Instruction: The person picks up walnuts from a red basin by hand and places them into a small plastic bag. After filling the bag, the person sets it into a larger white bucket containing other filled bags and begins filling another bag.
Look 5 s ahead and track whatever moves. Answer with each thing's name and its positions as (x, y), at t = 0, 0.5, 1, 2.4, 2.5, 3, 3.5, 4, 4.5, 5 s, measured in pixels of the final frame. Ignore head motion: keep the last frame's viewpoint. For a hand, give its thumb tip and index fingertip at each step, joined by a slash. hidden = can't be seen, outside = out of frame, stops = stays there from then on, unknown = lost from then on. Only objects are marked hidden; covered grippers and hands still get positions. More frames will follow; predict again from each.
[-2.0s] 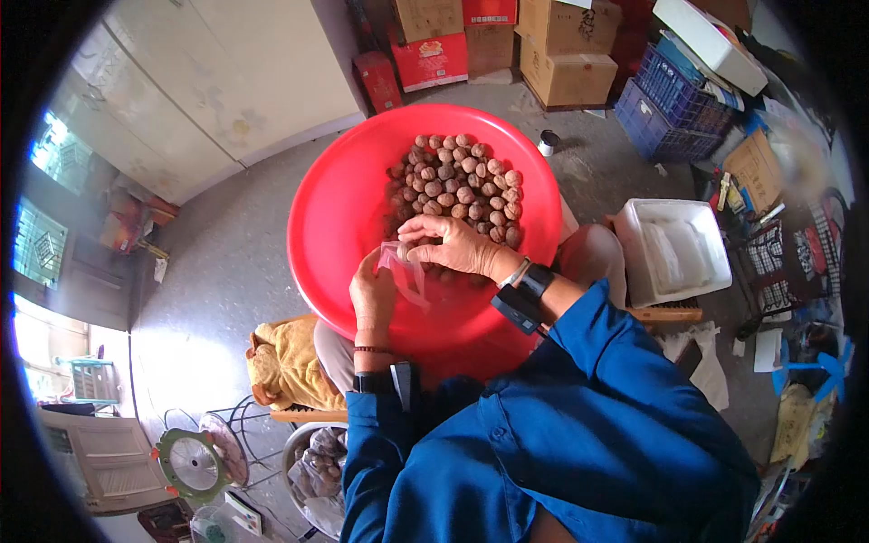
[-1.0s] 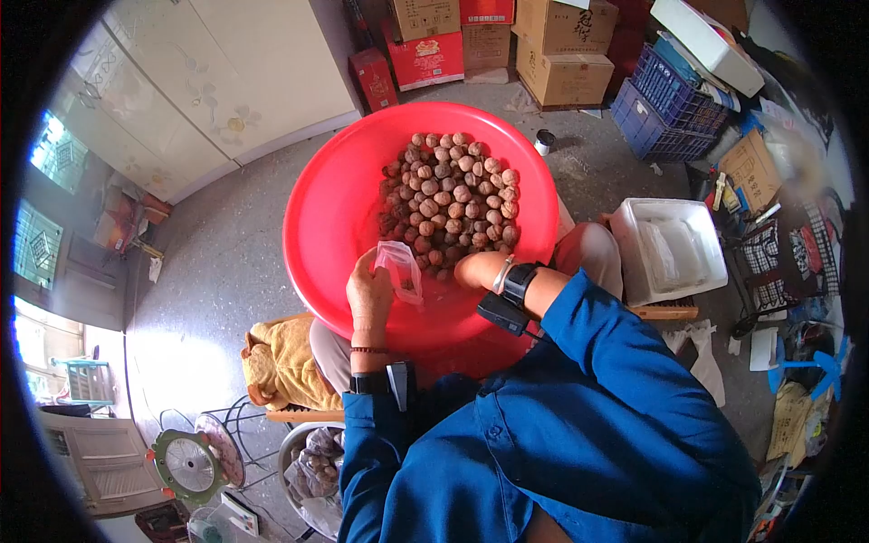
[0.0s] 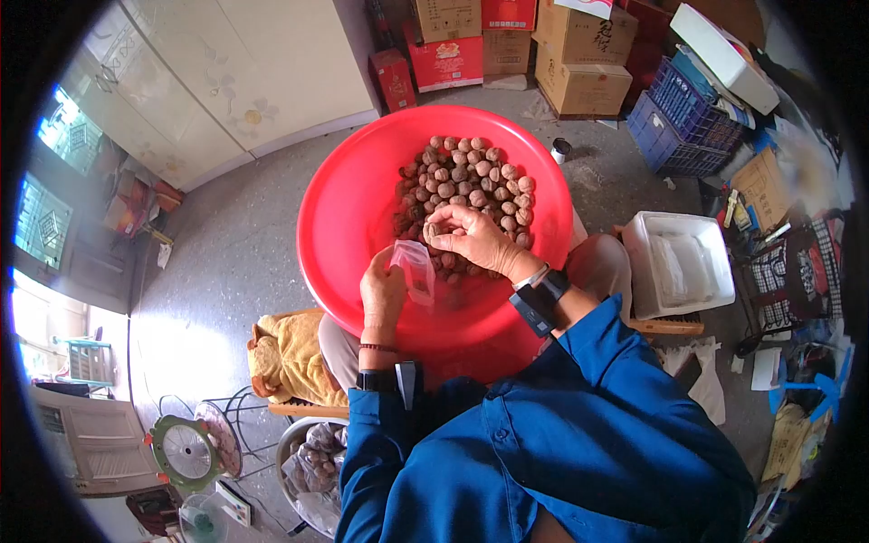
brown walnut: (433, 232) (442, 304) hidden (424, 238) (421, 244) hidden hidden hidden hidden hidden
brown walnut: hidden hidden hidden hidden hidden hidden hidden (499, 231) (489, 226) (463, 236)
right hand: (432, 235)/(430, 222) (438, 239)/(438, 233) (442, 308)/(441, 306) (425, 246)/(421, 226) (423, 252)/(417, 234) (487, 212)/(487, 212) (512, 229)/(513, 226) (502, 226)/(503, 220) (487, 229)/(488, 215) (467, 234)/(466, 223)

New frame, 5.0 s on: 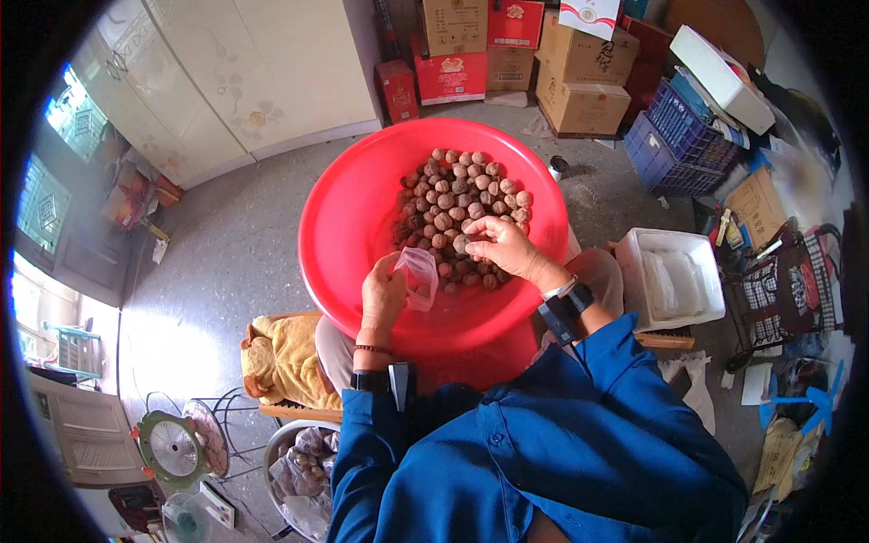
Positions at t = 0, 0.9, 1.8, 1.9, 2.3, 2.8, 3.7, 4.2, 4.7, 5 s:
small clear plastic bag: (418, 277) (417, 277) (410, 273) (410, 274) (405, 273) (395, 269) (398, 270) (406, 272) stops
brown walnut: hidden hidden hidden hidden hidden hidden hidden (435, 232) (413, 234) hidden
left hand: (399, 267)/(401, 252) (400, 269)/(401, 253) (387, 267)/(391, 251) (388, 267)/(392, 252) (382, 267)/(383, 254) (373, 266)/(371, 250) (374, 265)/(374, 251) (386, 263)/(384, 255) stops
right hand: (467, 243)/(466, 232) (542, 186)/(559, 174) (549, 232)/(563, 233) (547, 237)/(564, 240) (552, 234)/(568, 221) (450, 269)/(445, 264) (433, 265)/(433, 261) (430, 232)/(438, 227) (414, 235)/(412, 225) (423, 224)/(430, 221)

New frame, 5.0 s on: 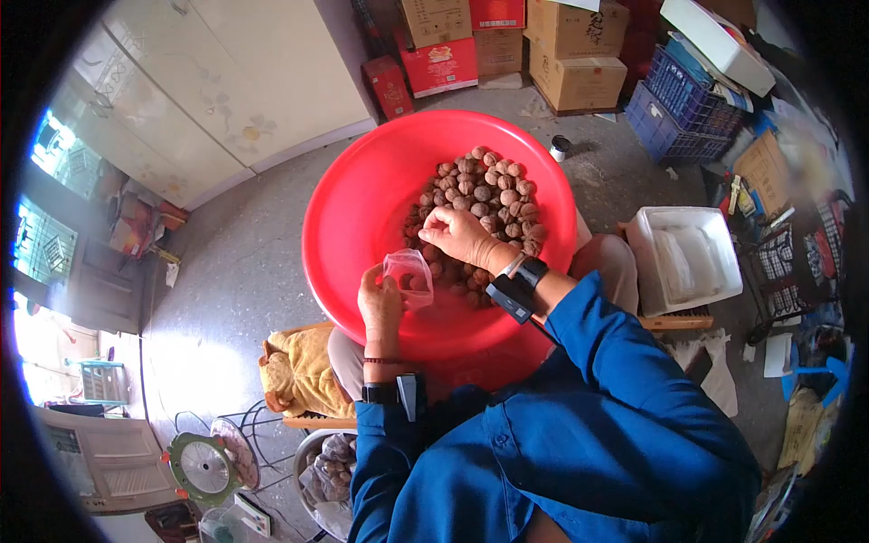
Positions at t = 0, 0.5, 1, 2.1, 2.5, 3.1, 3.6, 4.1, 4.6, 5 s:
brown walnut: hidden hidden (438, 238) (421, 249) hidden hidden hidden hidden hidden hidden
brown walnut: hidden hidden hidden hidden hidden hidden (517, 210) (486, 228) (487, 238) (487, 240)
right hand: (420, 230)/(428, 226) (454, 274)/(452, 270) (440, 245)/(433, 231) (419, 248)/(420, 233) (445, 211)/(453, 214) (512, 221)/(514, 221) (528, 221)/(526, 216) (494, 219)/(490, 220) (492, 245)/(478, 227) (492, 247)/(480, 229)

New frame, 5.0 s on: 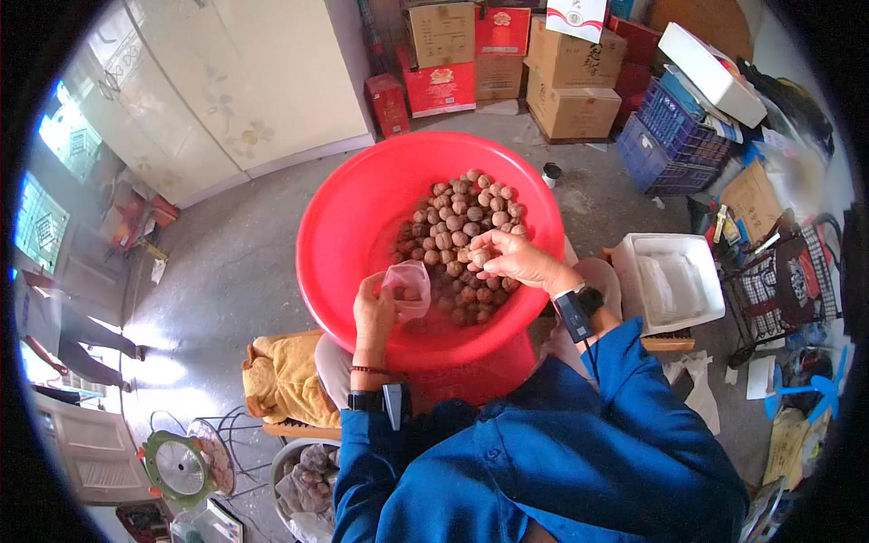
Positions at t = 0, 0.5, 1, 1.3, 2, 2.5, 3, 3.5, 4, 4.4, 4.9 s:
brown walnut: (479, 257) (456, 258) hidden hidden hidden hidden hidden hidden hidden hidden hidden
brown walnut: hidden hidden hidden hidden hidden (475, 263) (410, 277) hidden hidden hidden hidden
right hand: (484, 263)/(473, 246) (452, 255)/(450, 252) (497, 261)/(501, 256) (506, 263)/(506, 262) (496, 255)/(494, 252) (469, 257)/(473, 258) (422, 259)/(426, 254) (497, 276)/(501, 269) (502, 270)/(500, 263) (489, 263)/(483, 255) (482, 270)/(470, 254)

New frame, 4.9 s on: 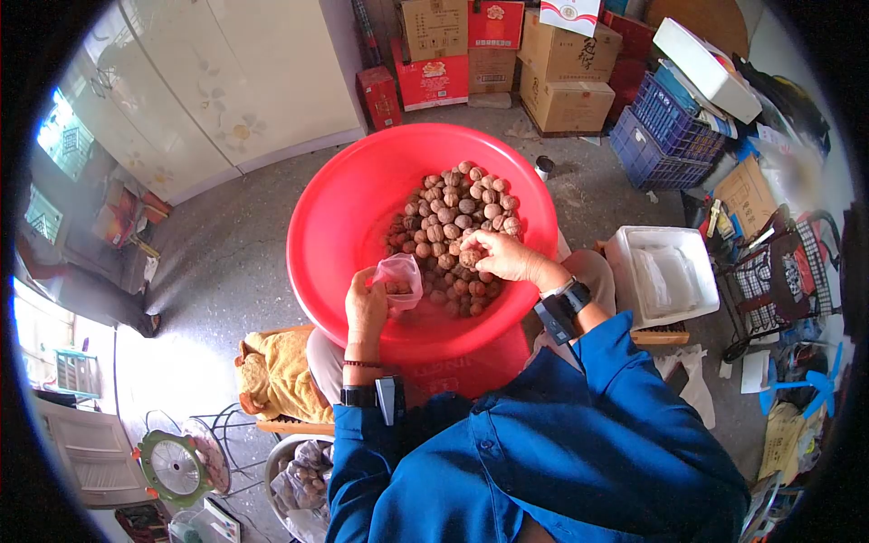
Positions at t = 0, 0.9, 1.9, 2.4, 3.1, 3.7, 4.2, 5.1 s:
brown walnut: hidden hidden (500, 216) (483, 230) (461, 246) (399, 289) stops
right hand: (474, 262)/(462, 246) (466, 257)/(466, 245) (502, 212)/(501, 212) (484, 233)/(477, 219) (462, 238)/(461, 234) (463, 232)/(465, 230) (471, 277)/(473, 267) (469, 265)/(464, 253)

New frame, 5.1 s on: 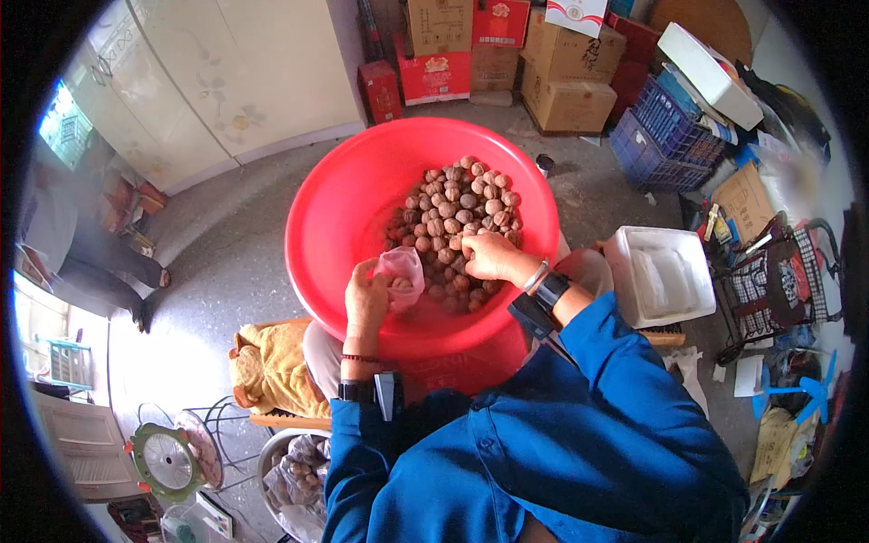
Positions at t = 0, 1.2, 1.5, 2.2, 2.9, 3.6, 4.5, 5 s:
brown walnut: hidden (449, 245) (444, 242) (436, 241) (421, 241) (407, 276) stops
right hand: (470, 260)/(466, 248) (450, 246)/(450, 236) (448, 247)/(441, 237) (434, 229)/(433, 241) (418, 237)/(415, 232) (444, 273)/(453, 278) (429, 244)/(435, 239) (427, 240)/(430, 241)

